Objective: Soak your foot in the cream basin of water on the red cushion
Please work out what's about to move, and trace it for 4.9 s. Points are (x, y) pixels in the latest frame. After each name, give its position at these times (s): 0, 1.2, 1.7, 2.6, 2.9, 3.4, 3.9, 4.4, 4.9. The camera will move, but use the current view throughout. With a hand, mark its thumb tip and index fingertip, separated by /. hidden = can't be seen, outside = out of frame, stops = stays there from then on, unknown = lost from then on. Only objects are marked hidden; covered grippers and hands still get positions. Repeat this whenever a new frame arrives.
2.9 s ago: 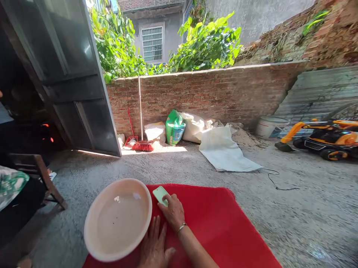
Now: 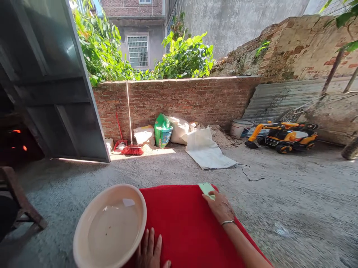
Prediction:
light green scrub brush: (208, 191) (161, 218) (199, 217) (167, 241) (205, 238) (163, 257) (252, 252) (190, 216) (162, 216)
left hand: (160, 255)/(159, 235) (153, 255)/(155, 245) (149, 260)/(153, 250) outside/(132, 263) unknown
right hand: (195, 195)/(198, 194) (165, 227)/(165, 222) (198, 224)/(199, 223) (170, 253)/(170, 248) (206, 250)/(206, 247) outside/(168, 266) (245, 258)/(244, 257) (191, 225)/(192, 223) (163, 224)/(163, 221)

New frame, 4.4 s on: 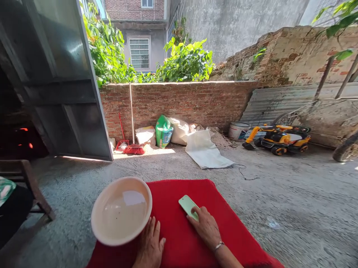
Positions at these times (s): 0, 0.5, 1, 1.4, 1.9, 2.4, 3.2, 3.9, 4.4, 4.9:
light green scrub brush: (190, 208) (165, 208) (222, 204) (186, 194) (185, 188) (162, 187) (183, 189) (217, 196) (171, 202) (196, 203)
left hand: (157, 236)/(158, 222) (159, 236)/(157, 222) (149, 230)/(151, 222) (153, 235)/(156, 222) (157, 237)/(158, 224) (160, 239)/(157, 226) (153, 236)/(156, 224) stops
right hand: (190, 216)/(191, 214) (165, 215)/(165, 212) (220, 209)/(221, 208) (186, 199)/(186, 198) (185, 193)/(186, 192) (160, 193)/(162, 190) (182, 194)/(183, 193) (215, 197)/(216, 200) (172, 210)/(172, 206) (191, 208)/(194, 207)

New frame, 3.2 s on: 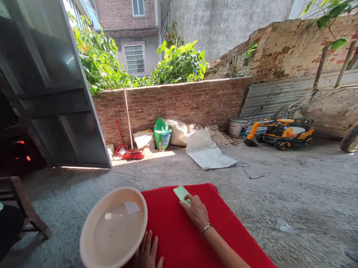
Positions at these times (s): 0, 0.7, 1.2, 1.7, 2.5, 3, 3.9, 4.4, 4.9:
light green scrub brush: (183, 196) (220, 201) (171, 211) (198, 210) (220, 219) (174, 233) (153, 240) (175, 241) (243, 246)
left hand: (154, 251)/(156, 237) (156, 249)/(157, 235) (153, 250)/(155, 235) (155, 249)/(156, 235) (153, 249)/(155, 235) (148, 244)/(151, 232) (140, 257)/(148, 256) (136, 256)/(143, 248) unknown
right hand: (182, 202)/(184, 200) (218, 203)/(219, 206) (173, 220)/(173, 216) (193, 217)/(196, 215) (218, 225)/(219, 225) (173, 239)/(173, 238) (159, 255)/(156, 245) (178, 255)/(178, 247) (239, 252)/(237, 251)

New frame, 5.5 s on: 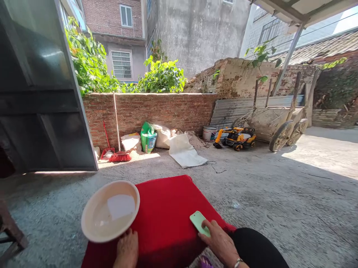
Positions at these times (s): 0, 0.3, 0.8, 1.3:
light green scrub brush: (200, 224) (201, 216) (178, 204) (160, 212)
right hand: (202, 235)/(200, 232) (201, 222)/(202, 222) (179, 212)/(179, 209) (162, 222)/(161, 217)

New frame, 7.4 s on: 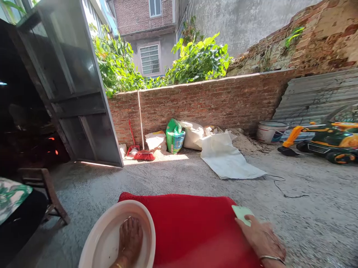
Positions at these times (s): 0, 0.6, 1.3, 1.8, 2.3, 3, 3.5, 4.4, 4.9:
light green scrub brush: (244, 216) (176, 213) (172, 213) (196, 208) (214, 207) (205, 200) (185, 213) (225, 228) (180, 231)
right hand: (232, 213)/(231, 215) (178, 221)/(177, 216) (174, 220)/(173, 215) (196, 214)/(196, 211) (212, 211)/(213, 209) (204, 205)/(205, 203) (187, 219)/(186, 216) (223, 231)/(223, 230) (181, 242)/(180, 236)

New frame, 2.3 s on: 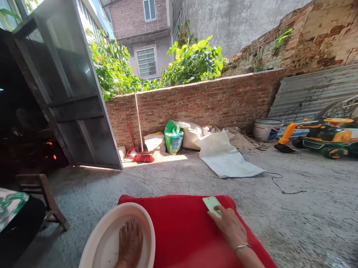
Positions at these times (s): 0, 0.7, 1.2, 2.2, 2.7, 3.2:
light green scrub brush: (213, 206) (204, 200) (185, 214) (225, 227) (180, 232) (245, 240)
right hand: (212, 210)/(213, 209) (203, 204)/(204, 203) (187, 220)/(186, 217) (223, 231)/(223, 230) (182, 244)/(180, 237) (243, 247)/(241, 244)

